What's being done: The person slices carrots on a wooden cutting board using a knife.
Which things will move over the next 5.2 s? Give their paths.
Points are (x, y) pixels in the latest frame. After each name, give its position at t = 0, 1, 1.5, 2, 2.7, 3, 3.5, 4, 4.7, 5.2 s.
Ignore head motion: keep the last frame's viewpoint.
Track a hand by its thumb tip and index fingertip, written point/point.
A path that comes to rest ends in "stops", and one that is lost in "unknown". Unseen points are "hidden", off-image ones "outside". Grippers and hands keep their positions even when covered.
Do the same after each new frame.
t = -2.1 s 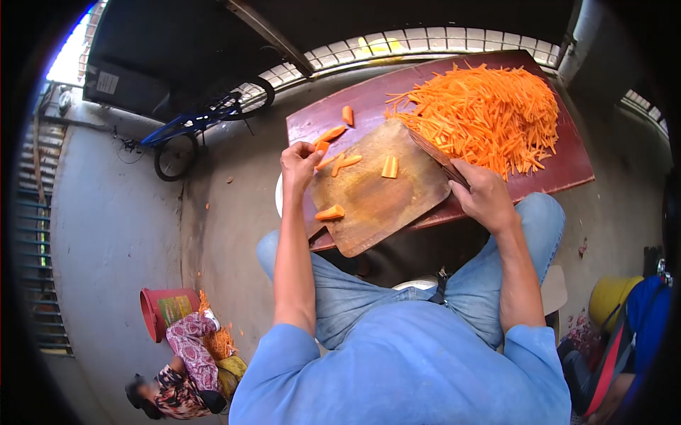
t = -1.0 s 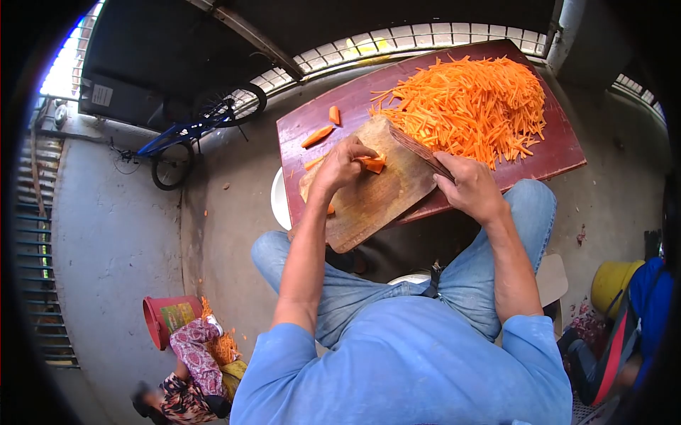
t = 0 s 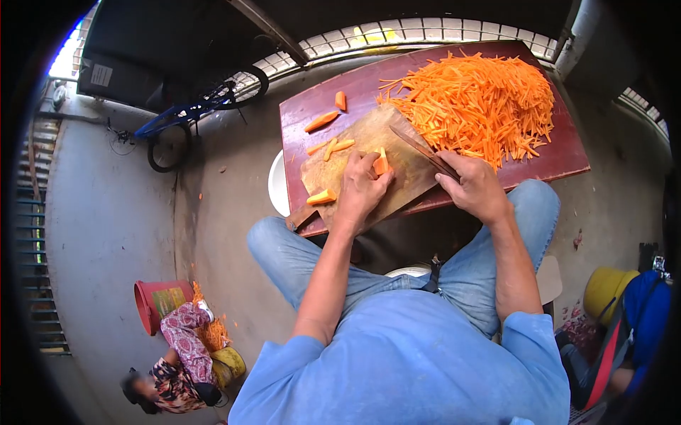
kitchen knife: (419, 143) (387, 167) (390, 174) (388, 175) (382, 174) (377, 166) (381, 168) (375, 168) (378, 170) (373, 164)
stack of carrot slices: (380, 164) (360, 167) (365, 159) (363, 154) (362, 155) (361, 155) (362, 157) (358, 158) hidden hidden
left hand: (386, 175)/(378, 158) (383, 181)/(378, 175) (384, 181)/(385, 172) (383, 182)/(384, 169) (382, 181)/(384, 169) (382, 182)/(383, 169) (375, 186)/(382, 171) (376, 184)/(381, 173) (371, 185)/(379, 170) (371, 184)/(377, 172)
right hand: (439, 176)/(439, 159) (401, 190)/(403, 174) (404, 202)/(406, 178) (396, 201)/(400, 180) (392, 199)/(394, 182) (388, 193)/(390, 179) (390, 197)/(393, 182) (385, 193)/(388, 178) (387, 197)/(391, 185) (385, 190)/(387, 178)

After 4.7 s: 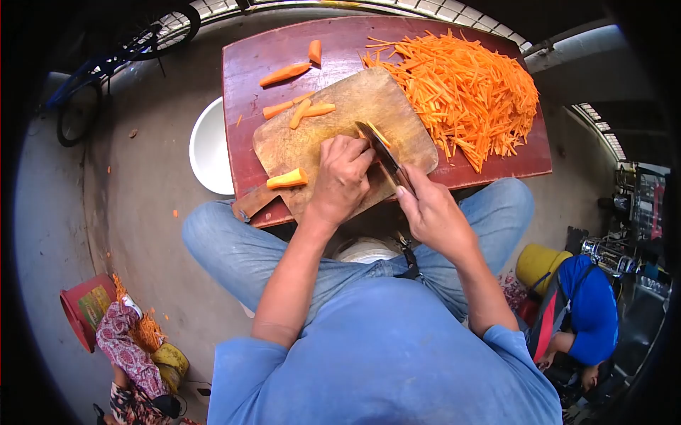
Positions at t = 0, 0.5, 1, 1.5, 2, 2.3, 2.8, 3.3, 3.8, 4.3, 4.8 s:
kitchen knife: (385, 155) (379, 147) (382, 154) (380, 157) (383, 161) (384, 163) (385, 164) (386, 165) (386, 165) (391, 190) (445, 101)
bunch of thin carrot strips: (379, 134) (379, 134) (379, 134) (379, 134) (379, 134) (379, 134) (379, 134) (379, 134) (379, 134) (379, 134) (416, 90)
left hand: (360, 167)/(374, 151) (360, 166)/(372, 153) (360, 167)/(369, 155) (359, 165)/(370, 155) (359, 166)/(369, 158) (359, 165)/(368, 157) (359, 166)/(368, 159) (360, 168)/(368, 160) (363, 164)/(368, 161) (361, 154)/(359, 154) (398, 173)/(402, 166)
right hand: (398, 191)/(400, 177) (393, 182)/(394, 166) (395, 188)/(397, 174) (393, 187)/(396, 176) (396, 188)/(398, 179) (396, 190)/(398, 182) (400, 196)/(403, 186) (400, 192)/(403, 189) (401, 188)/(403, 187) (404, 208)/(404, 212) (454, 107)/(450, 114)

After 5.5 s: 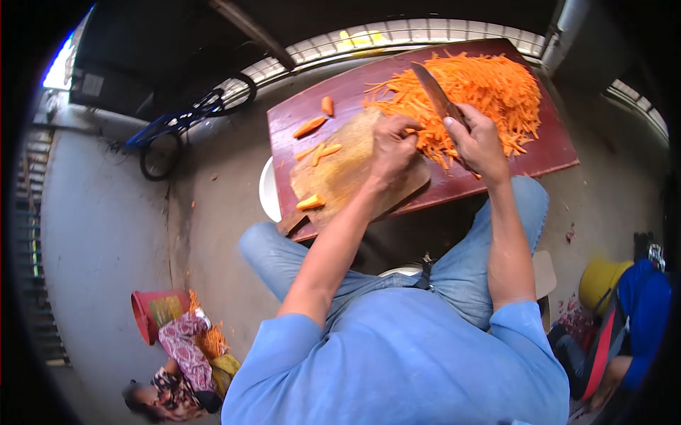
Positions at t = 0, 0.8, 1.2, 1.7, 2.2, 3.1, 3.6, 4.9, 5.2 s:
kitchen knife: (441, 99) (416, 120) (407, 129) (395, 133) (389, 139) (384, 149) (388, 166) (400, 156) (421, 140)
thin carrot slice: (317, 155) (313, 152) hidden hidden hidden hidden (362, 174) hidden (363, 181)
flat carrot slice: (330, 150) (330, 150) (332, 149) (331, 143) (341, 150) (362, 164) hidden (361, 165) hidden
left hand: (413, 142)/(419, 131) (319, 151)/(311, 142) (327, 155)/(323, 150) (331, 153)/(324, 153) (330, 145)/(326, 145) (368, 179)/(365, 172) (350, 179)/(351, 163) (370, 188)/(366, 171) (363, 191)/(363, 169)
right hand: (446, 121)/(446, 115) (421, 140)/(424, 128) (415, 148)/(416, 135) (408, 154)/(408, 144) (403, 161)/(403, 148) (400, 170)/(397, 156) (403, 184)/(402, 178) (421, 167)/(417, 169) (432, 152)/(430, 153)

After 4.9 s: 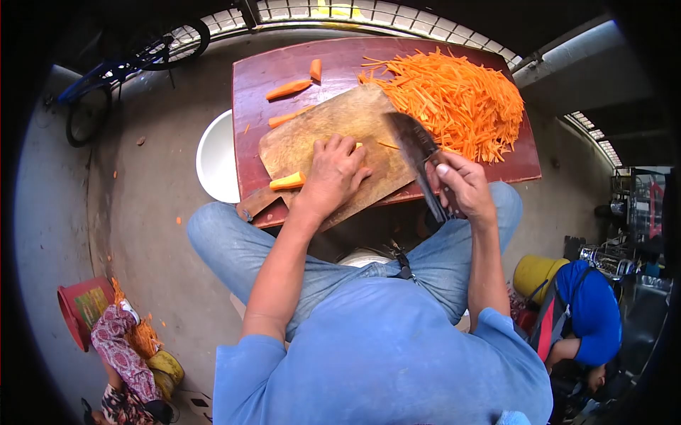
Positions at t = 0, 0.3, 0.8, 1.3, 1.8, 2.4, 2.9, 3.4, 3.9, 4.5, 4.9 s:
kitchen knife: (415, 147) (435, 134) (389, 165) (390, 180) (384, 170) (374, 156) (378, 163) (374, 162) stops
thin carrot slice: hidden (358, 164) (371, 169) (372, 167) (371, 169) (370, 170) (370, 170) (369, 171) (369, 172) hidden hidden
flat carrot slice: (359, 146) hidden hidden hidden hidden hidden (326, 159) stops
left hand: (365, 173)/(363, 153) (355, 175)/(361, 151) (370, 178)/(367, 162) (367, 176)/(368, 165) (357, 176)/(366, 165) (359, 176)/(366, 167) (358, 176)/(367, 167) (357, 177)/(368, 169) (360, 175)/(367, 170) (361, 175)/(365, 172) (362, 175)/(362, 174)
right hand: (439, 164)/(429, 163) (447, 149)/(439, 149) (407, 193)/(403, 172) (402, 213)/(404, 186) (399, 203)/(401, 187) (385, 189)/(385, 168) (393, 194)/(393, 179) (386, 192)/(390, 180) stops

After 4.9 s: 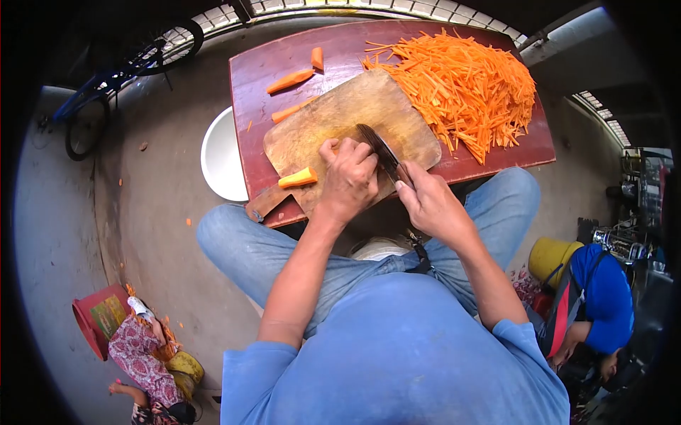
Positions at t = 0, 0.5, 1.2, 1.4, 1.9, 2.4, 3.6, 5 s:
kitchen knife: (384, 153) (406, 168) (438, 124) (410, 158) (388, 166) (386, 153) (379, 162) (381, 166)
flat carrot slice: (335, 149) (348, 152) (366, 157) (371, 158) (370, 160) (373, 167) (371, 165) hidden
bunch of thin carrot strips: hidden (378, 150) (412, 100) hidden hidden hidden hidden hidden
left hand: (375, 167)/(375, 166) (354, 154)/(357, 144) (367, 157)/(370, 146) (370, 151)/(370, 136) (361, 170)/(365, 166) (359, 169)/(365, 166) (361, 166)/(362, 167) (346, 147)/(347, 145)
right hand: (400, 183)/(403, 176) (426, 201)/(422, 183) (450, 149)/(452, 145) (430, 191)/(431, 184) (405, 194)/(403, 178) (396, 191)/(398, 178) (394, 190)/(397, 181) (400, 177)/(400, 180)

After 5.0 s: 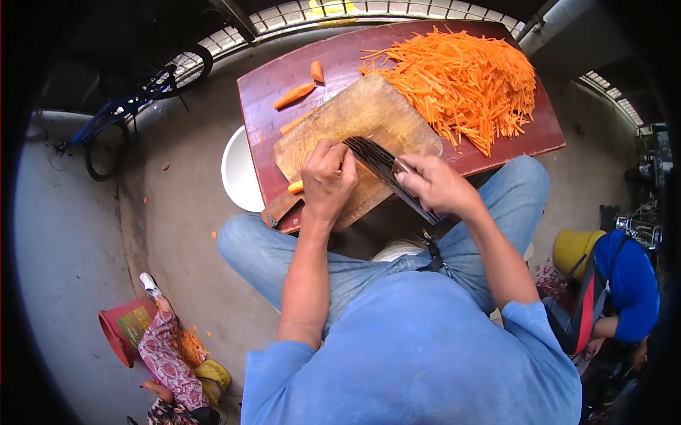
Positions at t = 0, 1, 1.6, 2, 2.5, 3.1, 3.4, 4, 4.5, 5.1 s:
kitchen knife: (381, 167) (477, 79) (460, 78) (459, 105) (461, 102) (461, 108) (463, 109) (459, 105) (424, 125) (402, 118)
left hand: (346, 152)/(348, 150) (433, 97)/(431, 84) (432, 81)/(414, 62) (439, 82)/(437, 47) (426, 64)/(438, 51) (413, 114)/(410, 105) (419, 116)/(412, 109) (398, 115)/(390, 117) (393, 137)/(395, 129) (384, 140)/(394, 128)
right hand: (399, 175)/(400, 179) (492, 97)/(480, 97) (471, 110)/(471, 85) (460, 130)/(459, 117) (479, 131)/(480, 123) (482, 132)/(481, 127) (483, 132)/(481, 126) (482, 133)/(478, 126) (445, 147)/(445, 140) (420, 145)/(423, 135)

